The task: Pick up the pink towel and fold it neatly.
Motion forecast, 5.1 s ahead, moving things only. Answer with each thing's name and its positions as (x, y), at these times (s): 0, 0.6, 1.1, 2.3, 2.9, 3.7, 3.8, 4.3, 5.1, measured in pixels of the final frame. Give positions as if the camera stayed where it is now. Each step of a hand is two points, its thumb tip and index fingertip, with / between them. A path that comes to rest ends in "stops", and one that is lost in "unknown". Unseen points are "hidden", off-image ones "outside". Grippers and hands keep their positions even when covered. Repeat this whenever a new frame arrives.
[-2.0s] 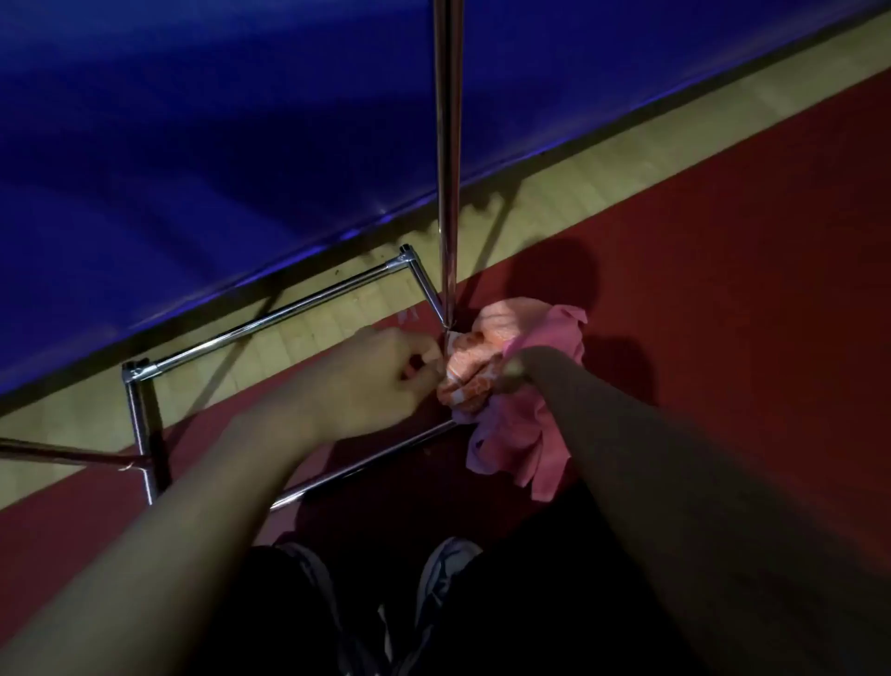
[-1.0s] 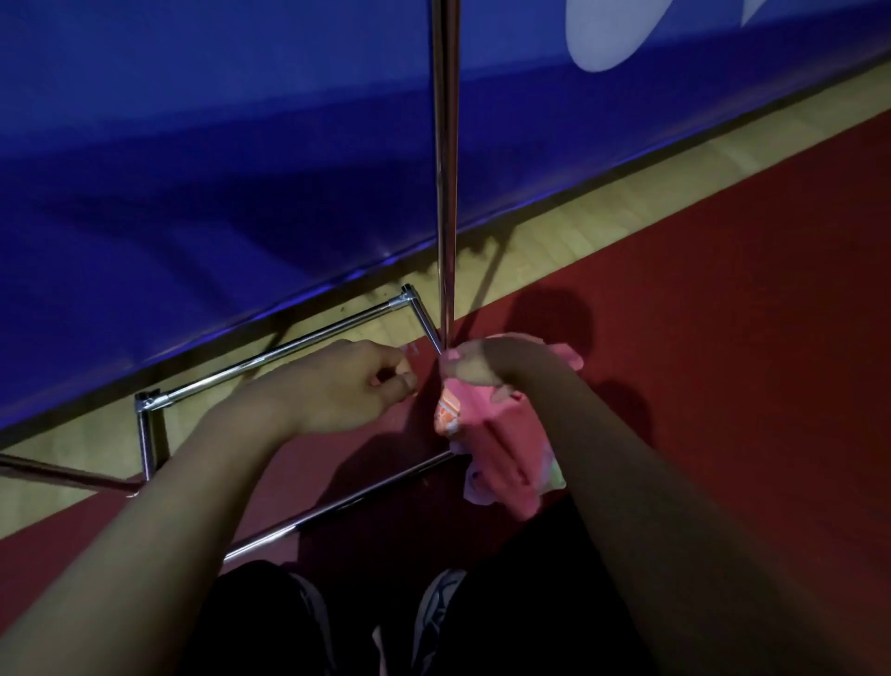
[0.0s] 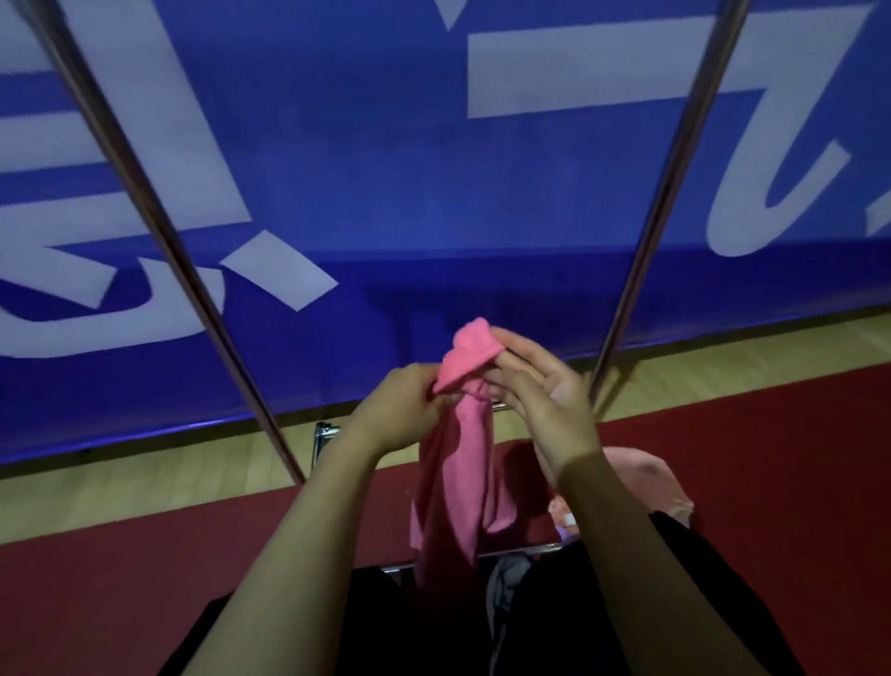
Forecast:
pink towel: (459, 453) (456, 416) (428, 348) (469, 335) (442, 367) (447, 359) (450, 363) (448, 374) (422, 428)
left hand: (457, 391)/(453, 394) (411, 330)/(439, 358) (359, 288)/(390, 304) (413, 322)/(443, 378) (377, 307)/(375, 292) (354, 309)/(354, 292) (351, 305)/(354, 293) (395, 335)/(383, 340) (449, 344)/(446, 354)
right hand: (499, 367)/(487, 333) (457, 367)/(470, 397) (457, 328)/(453, 338) (508, 259)/(473, 268) (494, 293)/(491, 293) (546, 271)/(533, 296) (543, 274)/(523, 296) (483, 298)/(492, 305) (436, 362)/(426, 351)

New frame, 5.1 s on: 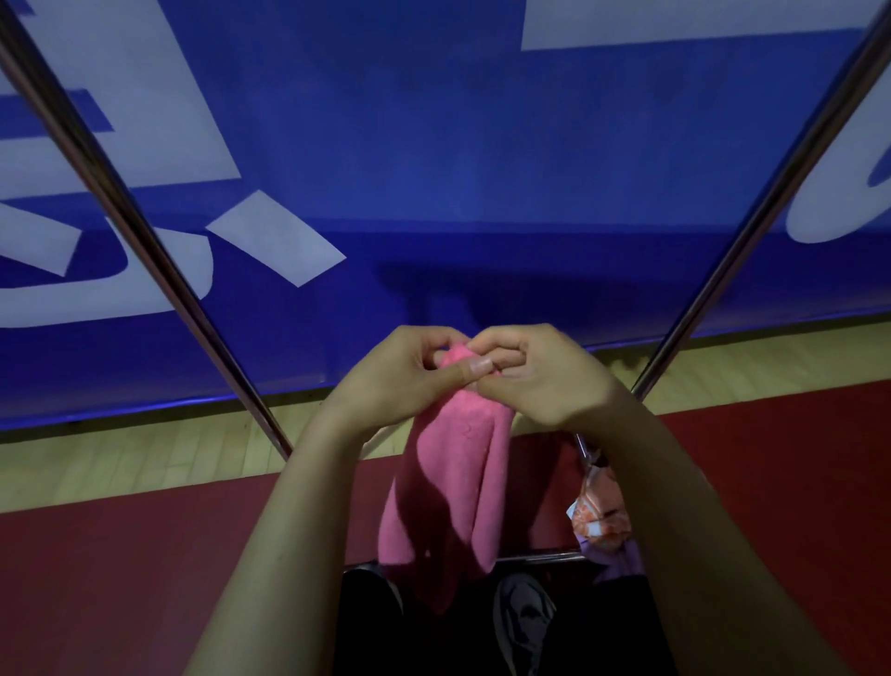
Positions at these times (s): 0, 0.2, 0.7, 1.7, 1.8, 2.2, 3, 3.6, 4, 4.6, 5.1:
pink towel: (450, 467) (457, 448) (461, 403) (411, 411) (411, 411) (428, 402) (411, 412) (406, 393) (398, 385) (395, 385) (391, 387)
left hand: (490, 360)/(483, 369) (491, 358)/(489, 362) (446, 302)/(456, 302) (391, 271)/(400, 264) (403, 272)/(410, 263) (399, 271)/(411, 260) (398, 275)/(412, 275) (394, 263)/(401, 262) (379, 262)/(386, 260) (368, 259)/(376, 260) (375, 257)/(381, 264)
right hand: (470, 380)/(457, 366) (479, 374)/(478, 368) (483, 398)/(490, 362) (449, 446)/(456, 396) (449, 461)/(458, 420) (446, 435)/(472, 390) (422, 456)/(430, 421) (409, 460)/(434, 389) (401, 428)/(433, 340) (394, 445)/(448, 354) (427, 409)/(443, 399)

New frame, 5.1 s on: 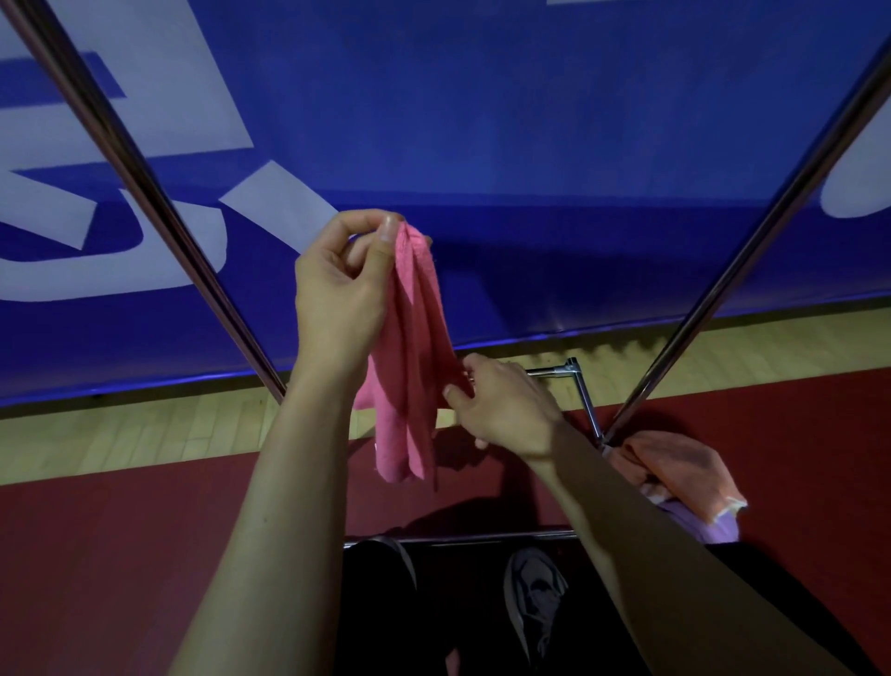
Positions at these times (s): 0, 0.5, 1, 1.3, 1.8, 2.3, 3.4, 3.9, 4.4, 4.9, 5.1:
pink towel: (408, 360) (414, 369) (394, 364) (394, 366) (394, 360) (390, 354) (394, 347) (392, 350) (382, 353) (380, 385) (390, 393)
left hand: (394, 224)/(399, 232) (367, 227)/(376, 227) (349, 228)/(357, 223) (330, 225)/(337, 214) (307, 225)/(324, 212) (301, 222)/(316, 201) (320, 236)/(318, 232) (312, 234)/(312, 224) (285, 235)/(292, 231) (292, 250)/(297, 239) (325, 256)/(340, 249)
right hand: (444, 384)/(459, 374) (458, 369)/(466, 383) (452, 427)/(444, 438) (477, 455)/(474, 450) (497, 447)/(491, 423) (491, 415)/(500, 401) (489, 402)/(479, 386) (484, 411)/(482, 423) (430, 438)/(461, 435) (467, 404)/(470, 408) (485, 378)/(476, 385)

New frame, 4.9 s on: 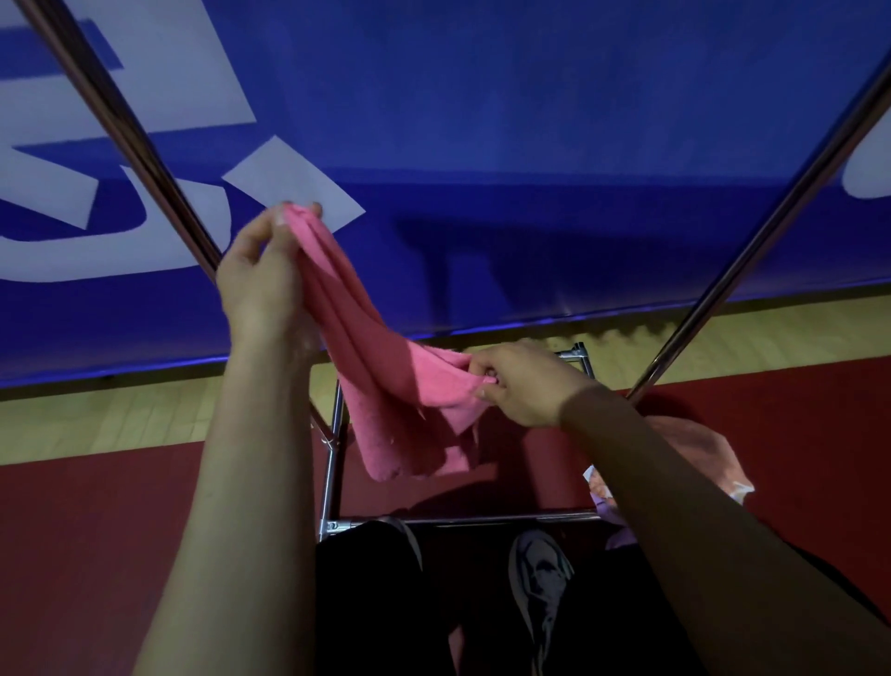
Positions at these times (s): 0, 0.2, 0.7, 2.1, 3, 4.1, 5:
pink towel: (387, 365) (397, 374) (451, 394) (491, 406) (495, 394) (506, 394) (515, 382)
left hand: (297, 227)/(302, 216) (331, 232)/(346, 226) (393, 298)/(393, 318) (516, 315)/(502, 318) (510, 283)/(516, 320) (538, 278)/(525, 296) (534, 288)/(518, 303)
right hand: (474, 386)/(477, 390) (493, 359)/(483, 367) (523, 317)/(513, 309) (508, 303)/(516, 297) (521, 285)/(526, 283) (517, 287)/(526, 282) (518, 297)/(506, 284)

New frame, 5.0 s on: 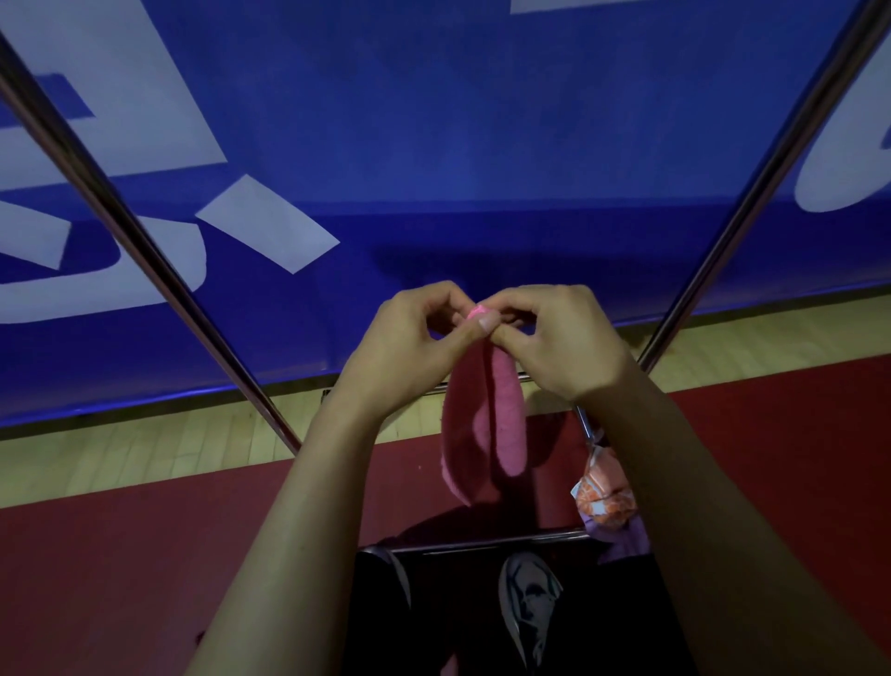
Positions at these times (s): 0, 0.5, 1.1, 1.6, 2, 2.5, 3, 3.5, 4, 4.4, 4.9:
pink towel: (480, 408) (461, 412) (434, 406) (478, 416) (451, 389) (448, 404) (444, 400) (452, 424) (449, 405) (464, 404) (484, 386)
left hand: (494, 316)/(480, 331) (423, 257)/(418, 285) (380, 250)/(378, 299) (530, 374)/(470, 379) (495, 323)/(467, 355) (471, 271)/(475, 327) (453, 279)/(456, 326) (449, 284)/(443, 336) (472, 273)/(458, 325) (454, 279)/(465, 302) (463, 309)/(457, 306)
right hand: (480, 325)/(468, 313) (468, 415)/(511, 407) (491, 352)/(507, 368) (497, 311)/(471, 319) (491, 295)/(477, 289) (478, 293)/(474, 290) (471, 304)/(468, 299) (448, 327)/(462, 295) (475, 304)/(485, 302) (495, 303)/(504, 305) (526, 294)/(528, 299)

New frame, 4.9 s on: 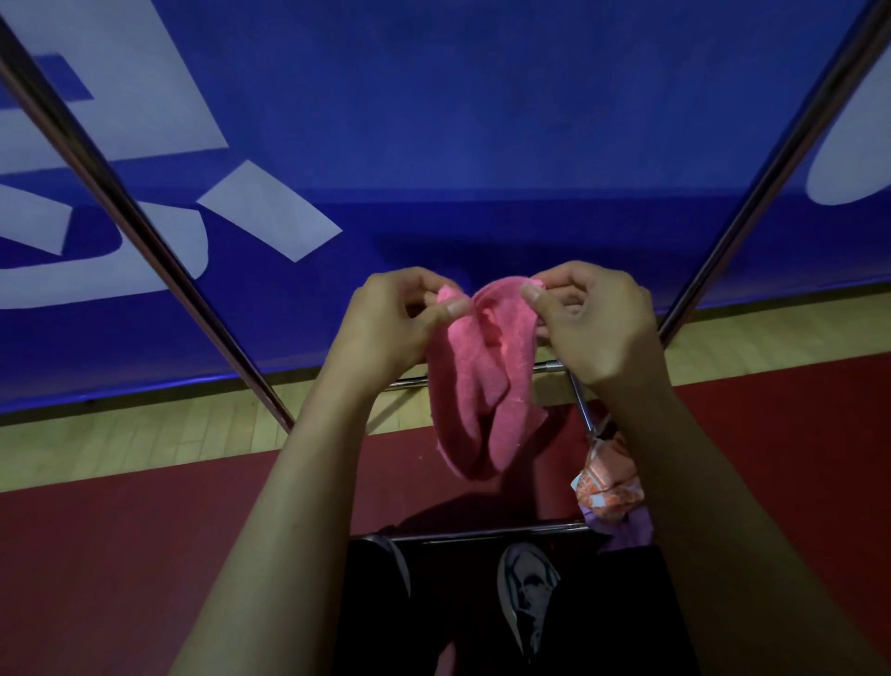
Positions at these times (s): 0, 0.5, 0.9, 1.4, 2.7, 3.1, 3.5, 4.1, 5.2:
pink towel: (484, 376) (483, 361) (485, 384) (491, 388) (424, 350) (417, 349) (416, 368) (395, 367) (446, 348)
left hand: (465, 298)/(459, 295) (369, 275)/(357, 289) (487, 291)/(468, 302) (493, 289)/(481, 299) (398, 277)/(406, 266) (391, 285)/(399, 273) (365, 292)/(371, 282) (332, 303)/(338, 293) (376, 246)/(394, 265)
right hand: (529, 283)/(531, 289) (616, 276)/(621, 288) (506, 295)/(512, 301) (501, 304)/(505, 308) (459, 388)/(473, 370) (445, 413)/(485, 410) (473, 350)/(485, 381) (444, 350)/(463, 370) (534, 256)/(531, 220)

